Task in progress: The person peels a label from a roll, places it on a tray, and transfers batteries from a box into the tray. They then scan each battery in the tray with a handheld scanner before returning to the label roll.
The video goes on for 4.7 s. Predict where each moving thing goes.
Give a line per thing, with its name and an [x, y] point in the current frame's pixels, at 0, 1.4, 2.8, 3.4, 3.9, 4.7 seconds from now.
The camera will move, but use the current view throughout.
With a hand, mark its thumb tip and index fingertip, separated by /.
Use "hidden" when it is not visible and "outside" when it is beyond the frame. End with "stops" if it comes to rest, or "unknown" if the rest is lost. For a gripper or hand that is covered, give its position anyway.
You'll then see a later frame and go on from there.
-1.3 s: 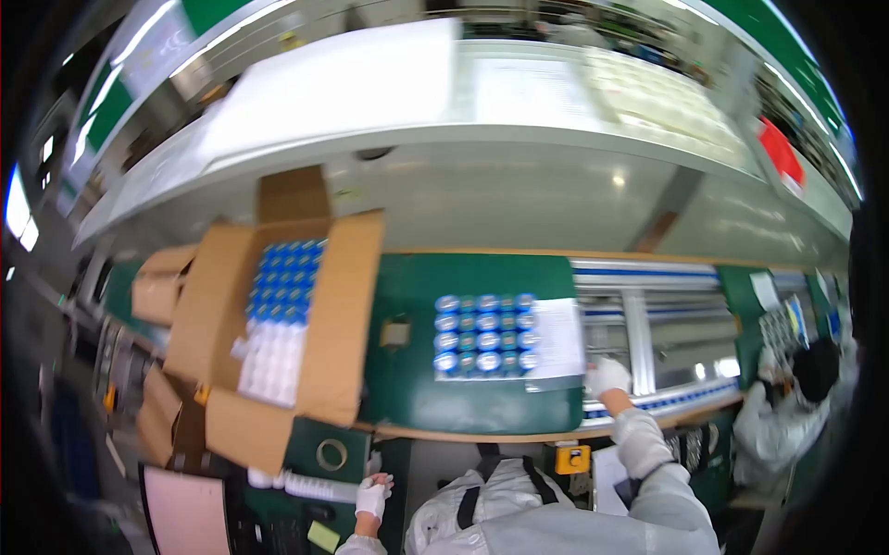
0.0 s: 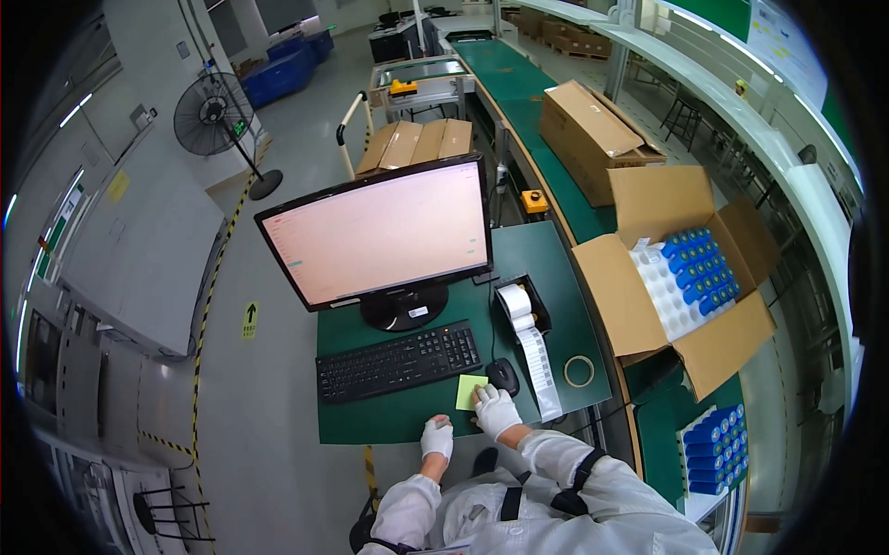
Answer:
green sticky note: hidden hidden [487, 412] [504, 416] [508, 414] [542, 378]
green sticky note pad: [471, 393] [470, 408] [484, 416] [464, 402] [472, 400] [472, 400]
roll of tape: [579, 370] [579, 370] [579, 370] [579, 370] [576, 370] [574, 391]
left hand: [446, 425]/[445, 419] [465, 421]/[459, 416] [474, 410]/[473, 432] [461, 409]/[459, 424] [508, 414]/[503, 388] [550, 398]/[546, 383]
right hand: [475, 416]/[476, 396] [476, 402]/[478, 397] [497, 426]/[497, 421] [517, 411]/[520, 410] [552, 383]/[561, 377] [569, 404]/[570, 402]

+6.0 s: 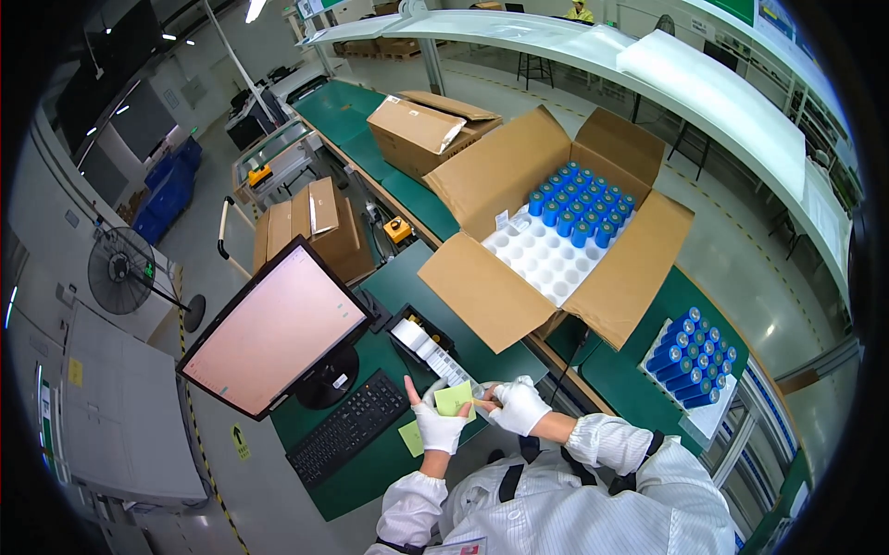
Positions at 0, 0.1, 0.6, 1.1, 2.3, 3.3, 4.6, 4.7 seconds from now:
green sticky note: [454, 400] [450, 403] [461, 407] [469, 412] [453, 423] [504, 407] hidden hidden
roll of tape: [492, 394] [491, 393] [494, 390] [499, 388] [493, 390] [507, 359] stops
left hand: [468, 402]/[422, 376] [466, 405]/[432, 378] [478, 407]/[465, 403] [482, 409]/[472, 407] [456, 418]/[458, 411] [498, 404]/[508, 401] [642, 388]/[631, 348] [643, 388]/[632, 349]
right hand: [483, 406]/[490, 405] [484, 406]/[489, 405] [493, 405]/[496, 404] [498, 401]/[499, 399] [486, 383]/[483, 383] [524, 410]/[521, 414] [646, 398]/[647, 404] [646, 399]/[647, 405]

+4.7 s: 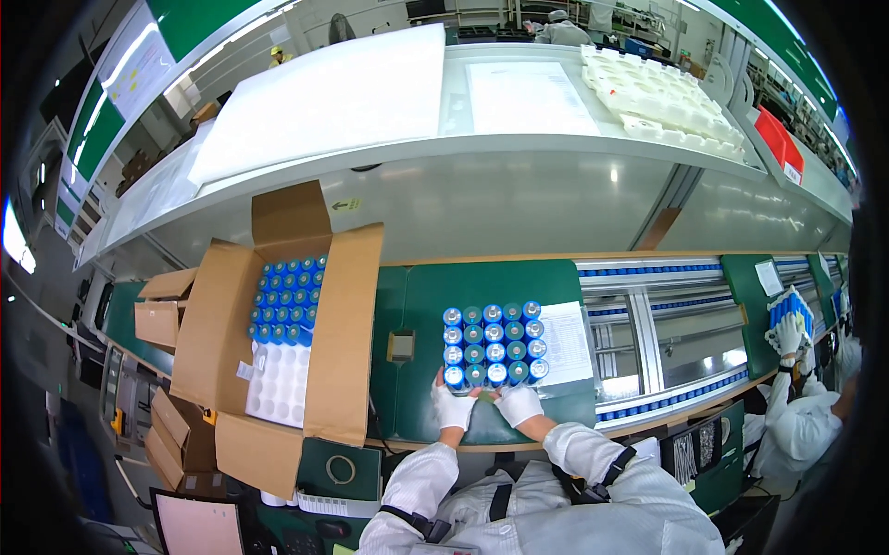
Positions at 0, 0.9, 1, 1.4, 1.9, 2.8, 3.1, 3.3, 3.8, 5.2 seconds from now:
open cardboard box of batteries: [285, 341] [285, 341] [285, 341] [285, 341] [285, 341] [285, 341] [285, 341] [298, 342] [309, 345] [362, 342]
closed cardboard box: [164, 308] [164, 308] [164, 308] [164, 308] [164, 308] [164, 308] [164, 308] [164, 308] [164, 308] [179, 323]
left hand: [479, 391]/[440, 369] [449, 411]/[431, 390] [445, 417]/[429, 396] [476, 390]/[460, 367] [475, 380]/[460, 362] [281, 449]/[278, 418] [290, 446]/[277, 423] [297, 443]/[289, 433] [321, 446]/[306, 433] [220, 347]/[206, 334]
right hand: [491, 398]/[500, 398] [582, 460]/[590, 461] [581, 459]/[588, 460] [588, 453]/[591, 455] [582, 452]/[587, 454] [566, 463]/[570, 462] [540, 489]/[546, 485] [493, 489]/[497, 484] [421, 422]/[430, 410] [405, 381]/[416, 337]

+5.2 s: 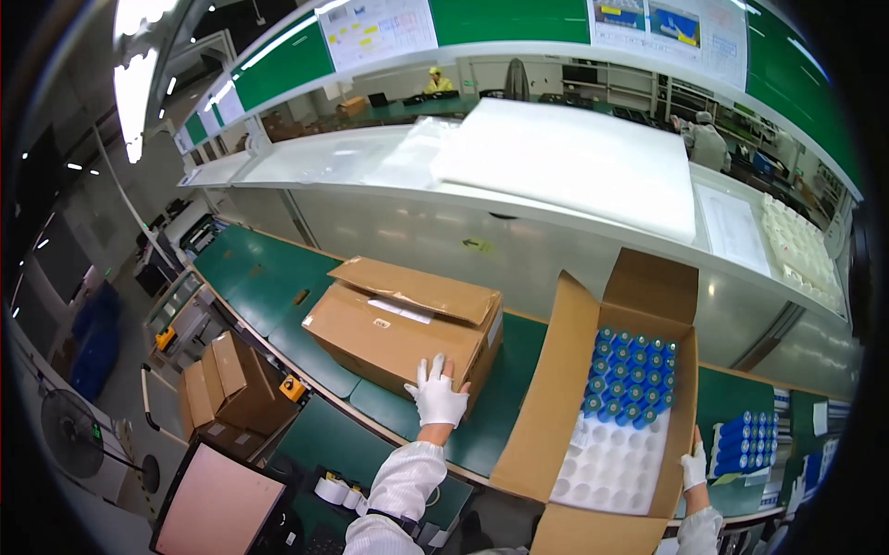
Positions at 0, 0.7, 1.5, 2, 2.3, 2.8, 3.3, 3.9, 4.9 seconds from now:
open cardboard box of batteries: [618, 419] [627, 421] [617, 426] [606, 418] [574, 393] [565, 377] [564, 389] [551, 397] [457, 366]
closed cardboard box: [406, 329] [358, 339] [364, 319] [366, 310] stops
left hand: [466, 384]/[448, 360] [309, 412]/[286, 394] [346, 389]/[306, 381] [453, 458]/[456, 432] [540, 494]/[533, 464] [477, 426]/[468, 410] [572, 510]/[556, 481] [473, 478]/[458, 454] [484, 452]/[464, 436]
right hand: [681, 462]/[695, 426] [682, 464]/[694, 426] [673, 469]/[688, 433] [652, 465]/[671, 433] [591, 470]/[617, 451] [650, 408]/[656, 407] [604, 460]/[611, 465] [579, 486]/[612, 440] [507, 458]/[525, 435]

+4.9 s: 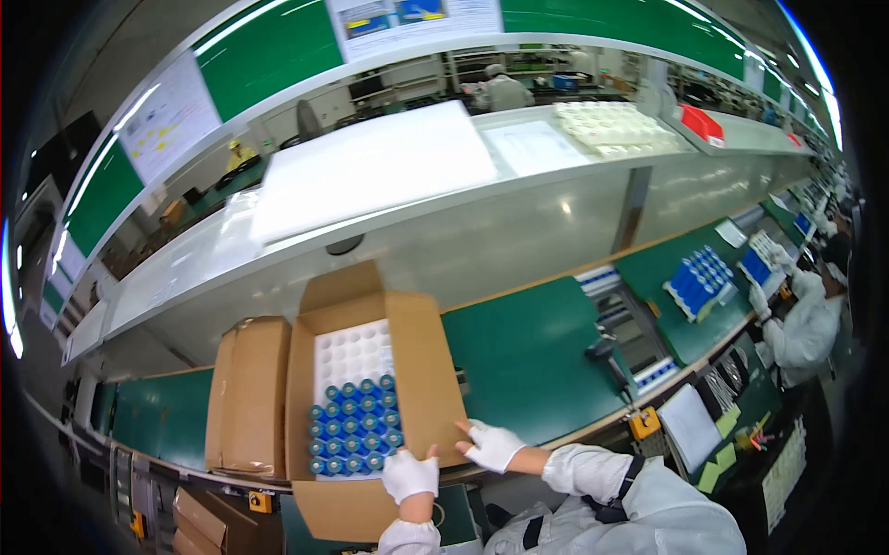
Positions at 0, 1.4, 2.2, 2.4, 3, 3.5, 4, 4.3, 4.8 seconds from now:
empty white plastic tray with holes: hidden [788, 496] [594, 397] [556, 392] [557, 393] [564, 390] [567, 389] [568, 385] [566, 393]
left hand: [437, 455]/[409, 453] [547, 403]/[543, 386] [513, 414]/[513, 406] [480, 418]/[483, 409] [478, 428]/[483, 426] [483, 435]/[485, 432] [482, 441]/[486, 427] [483, 434]/[487, 419] [491, 425]/[499, 417]
right hand: [458, 446]/[459, 418] [769, 495]/[788, 489] [627, 385]/[633, 353] [585, 362]/[570, 369] [595, 386]/[586, 384] [601, 395]/[589, 391] [602, 391]/[590, 390] [602, 381]/[590, 384] [608, 374]/[599, 382]

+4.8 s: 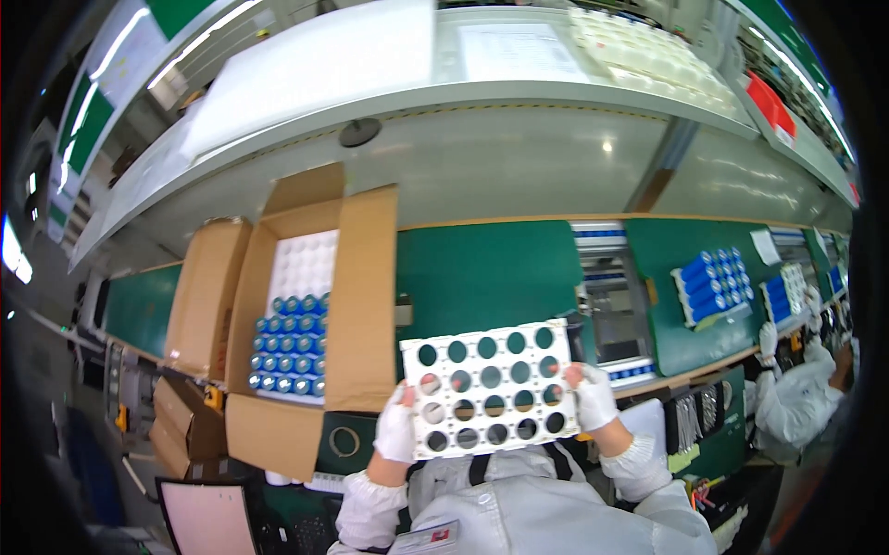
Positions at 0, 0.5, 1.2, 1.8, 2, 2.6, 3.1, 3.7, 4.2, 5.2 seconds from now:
empty white plastic tray with holes: [489, 388] [514, 372] [488, 332] [479, 345] stops
black handheld scanner: [577, 335] [577, 335] [577, 335] [577, 335] [577, 335] [577, 335] [577, 335] [577, 335] [578, 326] [347, 531]
left hand: [408, 385]/[425, 375] [436, 353]/[473, 364] [464, 377]/[453, 351] [381, 544]/[378, 544] outside [392, 546]/outside [390, 548]/outside [396, 554]/outside outside [398, 552]/outside
right hand: [566, 369]/[555, 372] [567, 356]/[567, 350] [567, 359]/[585, 322] [488, 384]/[479, 363] [405, 454]/[388, 453] [368, 506]/[344, 499] [358, 505]/[336, 502] [602, 305]/[615, 285] [591, 315]/[591, 313] [424, 473]/[415, 464]

